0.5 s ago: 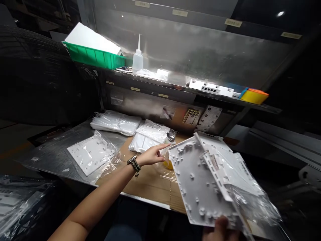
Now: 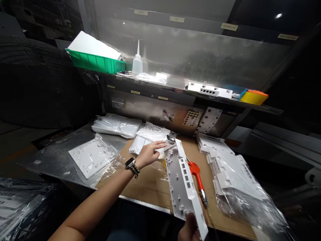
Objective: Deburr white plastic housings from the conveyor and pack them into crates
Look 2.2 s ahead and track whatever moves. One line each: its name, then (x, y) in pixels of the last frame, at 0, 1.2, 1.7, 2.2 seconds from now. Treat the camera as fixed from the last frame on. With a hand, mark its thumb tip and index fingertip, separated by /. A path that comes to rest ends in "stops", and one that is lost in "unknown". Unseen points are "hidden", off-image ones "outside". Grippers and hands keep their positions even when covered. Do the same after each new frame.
white plastic housing: (184, 187) (191, 188) (139, 179) (86, 169)
clear plastic bag: (164, 158) (188, 187) (140, 187) (86, 186)
left hand: (156, 153)/(167, 146) (161, 187)/(178, 167) (157, 208)/(168, 202) (80, 175)/(75, 167)
right hand: (188, 212)/(193, 201) (209, 194)/(203, 191) unknown

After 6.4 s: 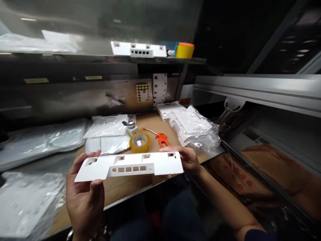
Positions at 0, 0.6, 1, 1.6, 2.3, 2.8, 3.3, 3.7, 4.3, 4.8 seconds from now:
white plastic housing: (130, 166) (134, 177) (141, 176) (137, 168) (132, 173) (127, 175) (126, 179) (140, 176) (109, 183) (90, 193)
right hand: (173, 156)/(165, 150) (164, 170)/(165, 160) (171, 170)/(171, 161) (175, 164)/(171, 156) (170, 174)/(167, 163) (168, 173)/(163, 162) (166, 170)/(162, 164) (166, 175)/(163, 166) (145, 147)/(137, 148) (135, 132)/(134, 132)

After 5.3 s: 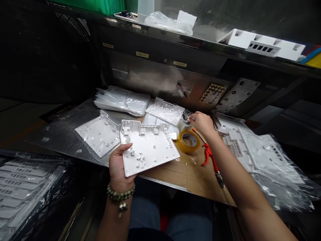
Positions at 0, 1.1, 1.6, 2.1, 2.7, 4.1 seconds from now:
white plastic housing: (147, 147) (163, 149) (150, 152) (152, 152) (158, 170) (203, 185)
small white wipe: (190, 120) (150, 185) (201, 165) (202, 165) (215, 142) (222, 151)
left hand: (132, 145)/(135, 134) (155, 152)/(155, 132) (123, 152)/(121, 132) (132, 157)/(122, 131) (132, 171)/(130, 139) (210, 195)/(192, 145)
right hand: (191, 120)/(189, 120) (158, 187)/(155, 183) (207, 167)/(205, 163) (208, 168)/(205, 164) (218, 144)/(215, 140) (226, 158)/(230, 154)

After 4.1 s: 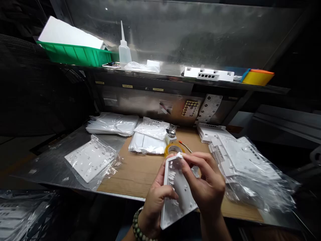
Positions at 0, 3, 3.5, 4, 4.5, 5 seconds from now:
white plastic housing: (177, 191) hidden hidden hidden (206, 184) (206, 187)
orange air blow gun: (187, 148) hidden (198, 169) stops

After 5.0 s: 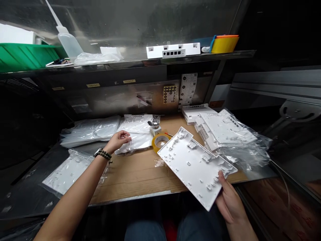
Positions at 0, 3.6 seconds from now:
white plastic housing: (196, 166) (73, 174)
clear plastic bag: (133, 141) (81, 182)
left hand: (134, 137)/(130, 136) (66, 180)/(49, 187)
right hand: (218, 170)/(211, 164) (164, 186)/(159, 184)

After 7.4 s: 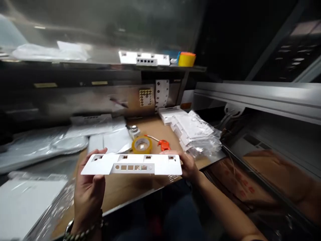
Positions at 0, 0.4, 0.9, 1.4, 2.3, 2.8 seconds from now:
white plastic housing: (132, 165) (134, 182) (146, 181) (124, 190) (97, 198) hidden
small white wipe: hidden hidden hidden hidden (147, 149) (140, 162)
left hand: (103, 171)/(98, 151) (102, 194)/(92, 175) (119, 204)/(102, 178) (82, 201)/(93, 184) (46, 221)/(54, 204) unknown
right hand: (172, 164)/(167, 153) (168, 175)/(164, 164) (169, 177)/(169, 163) (158, 165)/(151, 157) (145, 151)/(148, 145) (139, 164)/(137, 160)

